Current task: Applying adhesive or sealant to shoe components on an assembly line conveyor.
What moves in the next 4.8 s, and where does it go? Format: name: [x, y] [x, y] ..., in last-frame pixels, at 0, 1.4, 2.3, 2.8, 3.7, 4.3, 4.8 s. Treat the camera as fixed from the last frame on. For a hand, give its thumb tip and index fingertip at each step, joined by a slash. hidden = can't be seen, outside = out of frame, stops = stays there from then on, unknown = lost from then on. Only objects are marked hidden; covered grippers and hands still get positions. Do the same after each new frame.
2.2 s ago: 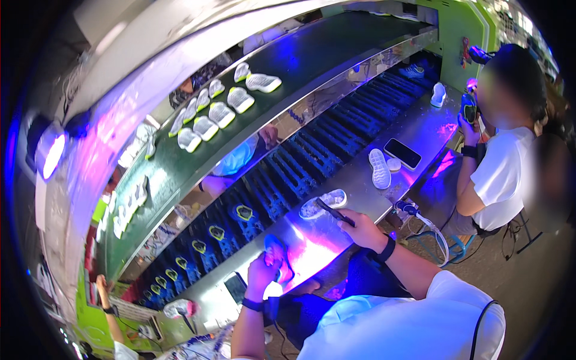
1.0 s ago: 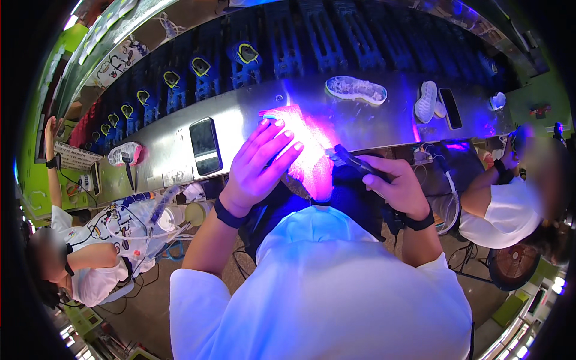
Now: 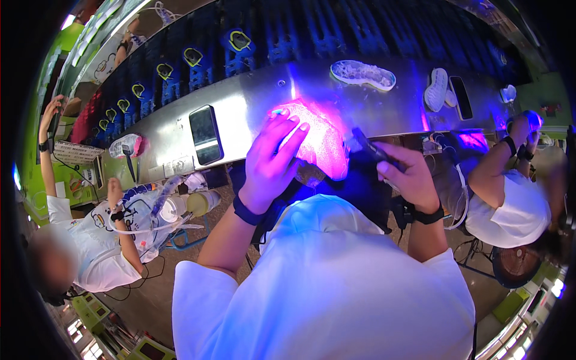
blue shoe upper with yellow-green collar: [317, 140] [310, 134] [317, 138] [308, 142] [317, 125] [302, 133] [297, 134]
black glue brush with hose: [374, 150] [367, 150] [363, 123] [358, 127] [380, 145] [359, 124] [349, 121]
left hand: [296, 154]/[309, 125] [298, 155]/[302, 123] [319, 167]/[316, 136] [318, 162]/[314, 142] [322, 126]/[318, 125] [289, 127]/[305, 128] [276, 127]/[297, 138]
right hand: [378, 171]/[370, 147] [370, 168]/[368, 146] [370, 140]/[365, 117] [366, 144]/[359, 121] [386, 158]/[381, 137] [373, 139]/[366, 115] [366, 135]/[353, 112]

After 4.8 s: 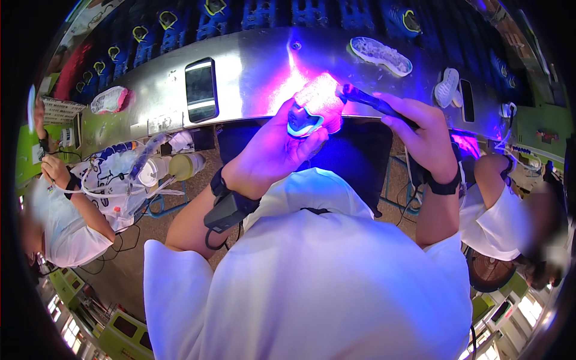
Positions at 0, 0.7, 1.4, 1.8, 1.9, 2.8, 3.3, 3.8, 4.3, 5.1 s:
blue shoe upper with yellow-green collar: [317, 106] [335, 88] [344, 97] [336, 96] [333, 99] [242, 2] [232, 3] [223, 4] stops
black glue brush with hose: [373, 103] [382, 107] [402, 104] [383, 86] [379, 89] [407, 112] [401, 102] [409, 113] [404, 99] [414, 83]
blue shoe upper with yellow-green collar: [404, 20] [404, 20] [404, 20] [404, 20] [404, 20] [404, 20] [404, 20] [364, 0] outside outside
left hand: [289, 94]/[311, 110] [326, 104]/[320, 79] [323, 133]/[324, 84] [336, 144]/[317, 85] [335, 142]/[314, 90] outside outside [350, 2]/[355, 3] [267, 4]/outside [413, 28]/[427, 20]
right hand: [388, 121]/[381, 94] [392, 124]/[391, 100] [415, 131]/[417, 100] [399, 110]/[395, 81] [396, 113]/[392, 85] [410, 130]/[412, 110] [402, 118]/[408, 101] [410, 130]/[414, 112] [404, 120]/[409, 99] [344, 151]/[346, 88]

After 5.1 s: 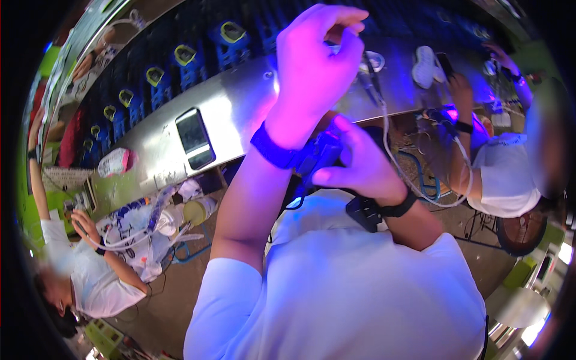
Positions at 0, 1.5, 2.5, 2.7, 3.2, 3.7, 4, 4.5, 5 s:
left hand: [350, 28]/[360, 13] [368, 97]/[373, 86] [379, 101]/[387, 92] [373, 91]/[375, 81] [387, 105]/[400, 99] [391, 90]/[396, 81] [394, 95]/[404, 87] [384, 92]/[393, 81] [277, 71]/[279, 55]
right hand: [315, 181]/[308, 114] [324, 186]/[315, 149] [348, 180]/[337, 146] [350, 177]/[341, 143] [358, 172]/[348, 146] [363, 174]/[352, 142] [354, 185]/[346, 154] [366, 189]/[344, 145] [383, 154]/[354, 141]

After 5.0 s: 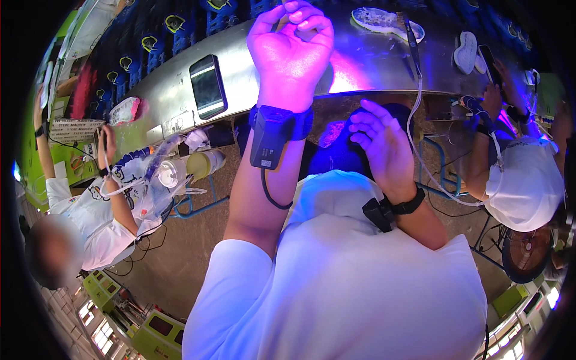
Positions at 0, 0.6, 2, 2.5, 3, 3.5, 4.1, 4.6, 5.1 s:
left hand: [275, 8]/outside [266, 8]/outside [224, 29]/outside [237, 18]/outside [240, 12]/outside [287, 0]/outside [285, 5]/outside [289, 69]/[280, 46] [295, 68]/[283, 48]
right hand: [397, 118]/[365, 103] [307, 178]/[328, 119] [313, 192]/[327, 130] [313, 189]/[327, 126] [313, 188]/[327, 126] [312, 186]/[327, 122] [312, 181]/[327, 118] [377, 135]/[381, 118] [317, 87]/[324, 53]

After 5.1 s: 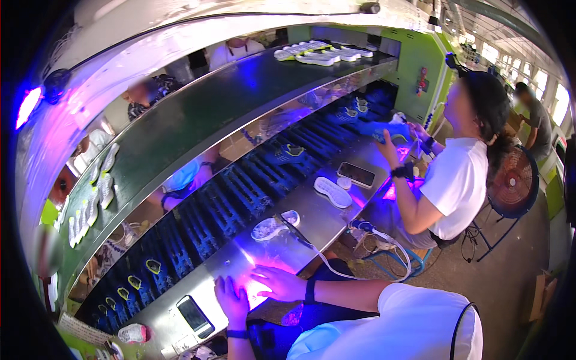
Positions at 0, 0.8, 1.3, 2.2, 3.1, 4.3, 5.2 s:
left hand: [244, 288]/[229, 278] [264, 272]/[261, 267] [265, 271]/[261, 264] [265, 269]/[261, 262] [265, 266]/[255, 259] [268, 264]/[262, 256] [268, 265]/[264, 256]
right hand: [261, 296]/[253, 274] [260, 273]/[257, 268] [262, 271]/[259, 266] [262, 269]/[261, 264] [258, 268]/[259, 264] [264, 263]/[263, 259] [265, 263]/[265, 258]

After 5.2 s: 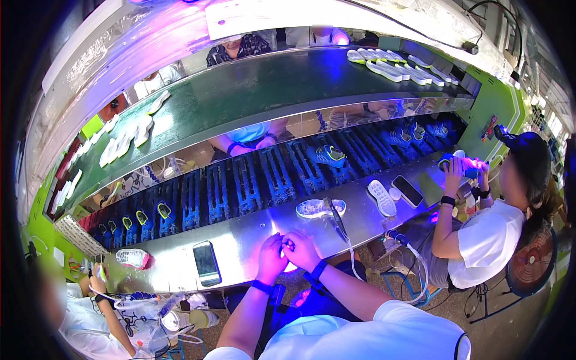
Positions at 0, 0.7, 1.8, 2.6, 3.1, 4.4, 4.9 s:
left hand: [287, 249]/[287, 239] [289, 248]/[288, 239] [288, 244]/[284, 231] [284, 237]/[285, 230] [282, 237]/[282, 229] [291, 243]/[289, 235] [295, 245]/[293, 235]
right hand: [285, 247]/[287, 241] [287, 246]/[289, 241] [280, 241]/[282, 236] [278, 240]/[279, 235] [276, 240]/[277, 236] [284, 244]/[285, 240] [291, 247]/[292, 243]

